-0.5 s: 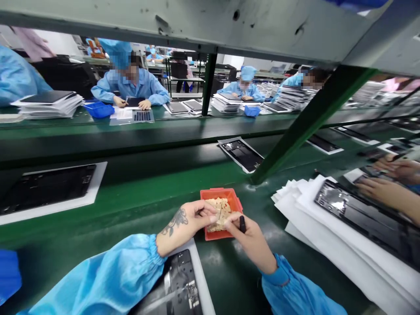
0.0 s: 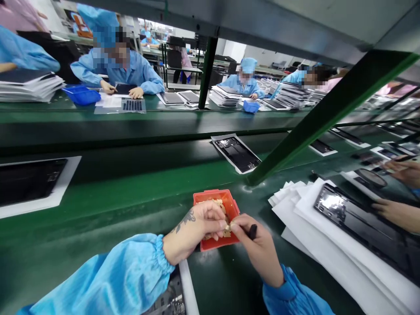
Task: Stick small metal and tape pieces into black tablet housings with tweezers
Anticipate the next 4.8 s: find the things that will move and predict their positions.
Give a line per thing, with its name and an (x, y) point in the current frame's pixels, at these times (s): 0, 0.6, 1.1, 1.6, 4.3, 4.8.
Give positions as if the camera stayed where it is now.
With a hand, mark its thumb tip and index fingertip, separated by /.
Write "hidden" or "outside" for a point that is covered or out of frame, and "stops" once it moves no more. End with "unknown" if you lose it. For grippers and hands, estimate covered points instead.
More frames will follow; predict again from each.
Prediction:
black tweezers: (252, 232) (251, 235) (258, 225) (250, 232) hidden hidden
left hand: (230, 225)/(223, 220) (234, 226)/(225, 224) (216, 212)/(209, 216) (228, 226)/(225, 229) outside outside
right hand: (233, 226)/(233, 234) (233, 227)/(232, 235) (242, 219)/(239, 221) (234, 225)/(231, 227) unknown

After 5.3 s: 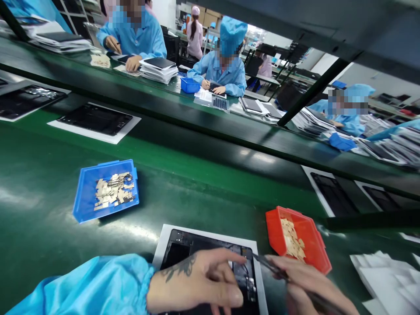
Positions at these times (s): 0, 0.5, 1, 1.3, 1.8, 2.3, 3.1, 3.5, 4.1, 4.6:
black tweezers: (289, 278) (247, 222) (233, 219) (213, 221) (208, 220) (210, 228) (208, 229) (209, 229) (208, 229) (207, 231)
small metal piece with adhesive backing: (235, 246) (230, 232) (215, 232) (197, 234) (192, 231) (191, 238) (188, 239) (188, 239) (188, 239) hidden
left hand: (245, 293)/(248, 264) (181, 231)/(187, 233) (188, 239)/(189, 242) (174, 255)/(190, 249) (179, 240)/(192, 237) (180, 252)/(190, 245) (179, 248)/(188, 243) (179, 247)/(187, 243) (178, 248)/(185, 234) (180, 246)/(185, 233)
right hand: (283, 275)/(284, 267) (242, 218)/(242, 219) (226, 214)/(226, 217) (210, 214)/(210, 218) (205, 214)/(207, 217) (201, 226)/(201, 227) (199, 227)/(199, 228) (200, 227)/(200, 229) (200, 227)/(200, 228) (199, 228)/(199, 232)

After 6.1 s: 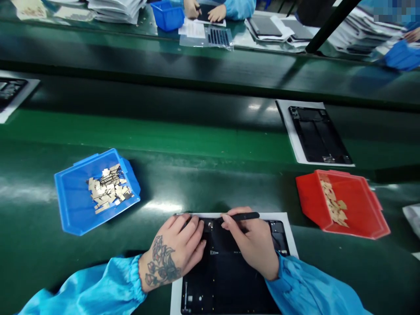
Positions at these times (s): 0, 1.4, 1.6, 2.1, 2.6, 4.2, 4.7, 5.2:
black tweezers: (239, 217) (232, 241) (232, 243) (242, 211) (249, 210) hidden (348, 72) (367, 124)
black tablet housing on white sheet: (319, 136) (319, 136) (319, 136) (319, 136) (319, 136) hidden (295, 87) outside
left hand: (202, 240)/(205, 223) (202, 244)/(210, 229) (203, 244)/(209, 230) (197, 240)/(207, 224) (214, 219)/(216, 214) (123, 165)/(135, 159) (126, 180)/(133, 177) (88, 187)/(105, 183)
right hand: (226, 215)/(226, 216) (219, 236)/(213, 237) (221, 238)/(213, 240) (230, 211)/(229, 208) (239, 211)/(236, 206) unknown

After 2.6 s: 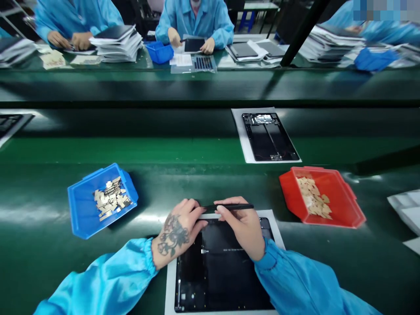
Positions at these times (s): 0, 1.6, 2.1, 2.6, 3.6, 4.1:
black tweezers: (230, 207) hidden (292, 89) (310, 126) (368, 251) (407, 253)
black tablet housing on white sheet: (269, 136) hidden (259, 103) (351, 189) (245, 249) (245, 249)
small metal piece with adhesive backing: hidden hidden hidden hidden (327, 235) (365, 233)
left hand: (203, 219)/(205, 214) (121, 173)/(132, 169) (126, 189)/(132, 187) (94, 194)/(107, 191) (336, 239)/(340, 238) (391, 241)/(355, 225)

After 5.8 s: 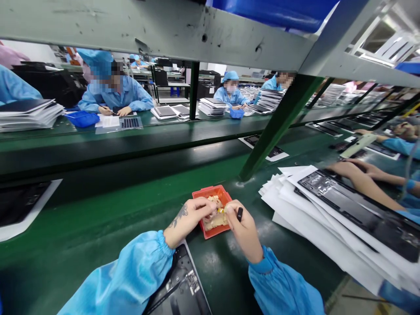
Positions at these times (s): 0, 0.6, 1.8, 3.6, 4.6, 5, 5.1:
black tweezers: (240, 214) (234, 219) (242, 210) hidden (125, 249) (123, 255) (124, 257)
small metal piece with adhesive backing: (217, 208) (215, 209) (155, 232) hidden (114, 282) (103, 297) (104, 299)
left hand: (215, 206)/(218, 210) (214, 211)/(212, 212) (150, 233)/(157, 215) outside/(100, 306) (90, 306)/(97, 308) outside/(102, 307) outside/(102, 307)
right hand: (228, 206)/(227, 217) (221, 212)/(216, 210) (233, 201)/(225, 203) unknown

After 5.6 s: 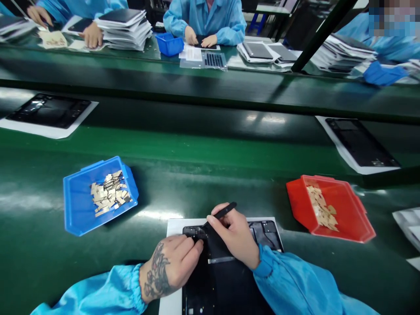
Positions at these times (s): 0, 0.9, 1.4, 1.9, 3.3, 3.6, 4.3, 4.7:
black tweezers: (220, 214) (220, 215) (219, 216) (234, 222) (227, 219) (228, 223) (220, 234) (218, 230)
left hand: (196, 251)/(203, 244) (196, 248)/(201, 239) (197, 243)/(199, 229) (198, 242)/(199, 228) (193, 243)/(203, 232) (194, 246)/(206, 228) (191, 250)/(205, 233) (191, 249)/(206, 233)
right hand: (210, 216)/(212, 216) (208, 217)/(210, 218) (207, 219)/(210, 221) (219, 223)/(220, 224) (216, 220)/(218, 221) (220, 222)/(219, 222) (210, 236)/(209, 234) (209, 232)/(208, 231)

